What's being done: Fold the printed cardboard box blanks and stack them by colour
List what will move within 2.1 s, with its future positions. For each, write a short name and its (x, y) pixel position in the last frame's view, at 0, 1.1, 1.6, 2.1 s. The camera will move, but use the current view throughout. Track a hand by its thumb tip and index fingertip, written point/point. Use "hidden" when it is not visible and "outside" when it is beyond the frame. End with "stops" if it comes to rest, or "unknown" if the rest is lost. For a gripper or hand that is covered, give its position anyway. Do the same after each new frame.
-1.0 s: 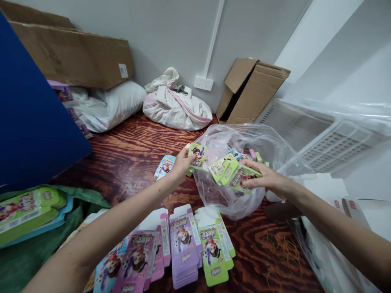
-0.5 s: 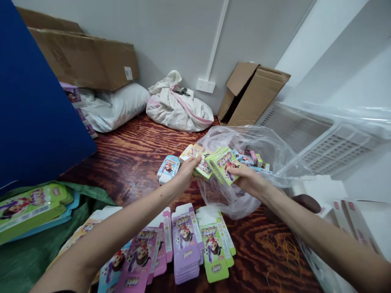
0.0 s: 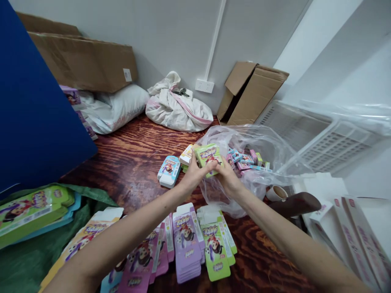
bunch of green printed boxes: (209, 158) (195, 158) (192, 167) (141, 241)
small green printed box: (260, 159) hidden (268, 137) (184, 234)
left hand: (219, 161)/(207, 148) (189, 149)/(195, 154) (181, 156)/(191, 161) (119, 240)/(144, 217)

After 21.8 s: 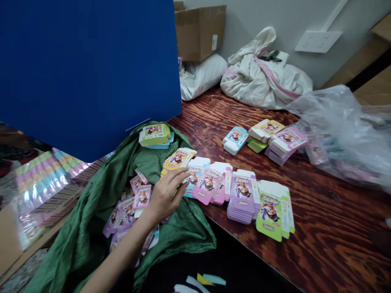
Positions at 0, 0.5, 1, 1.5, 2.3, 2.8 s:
clear plastic bag of boxes: (348, 138) (348, 138) (360, 141) (367, 142) (344, 149) (344, 149)
left hand: (186, 183)/(192, 176) (193, 183)/(199, 176) (182, 185)/(185, 177) (186, 176)/(190, 169) (188, 190)/(190, 182) (214, 197)/(210, 170)

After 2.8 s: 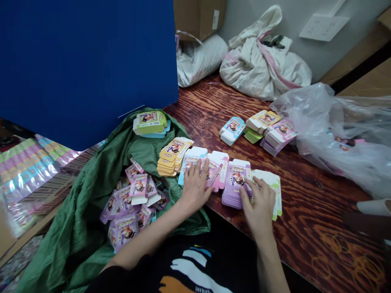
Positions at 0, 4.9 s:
right hand: (241, 187)/(242, 178) (146, 245)/(147, 234)

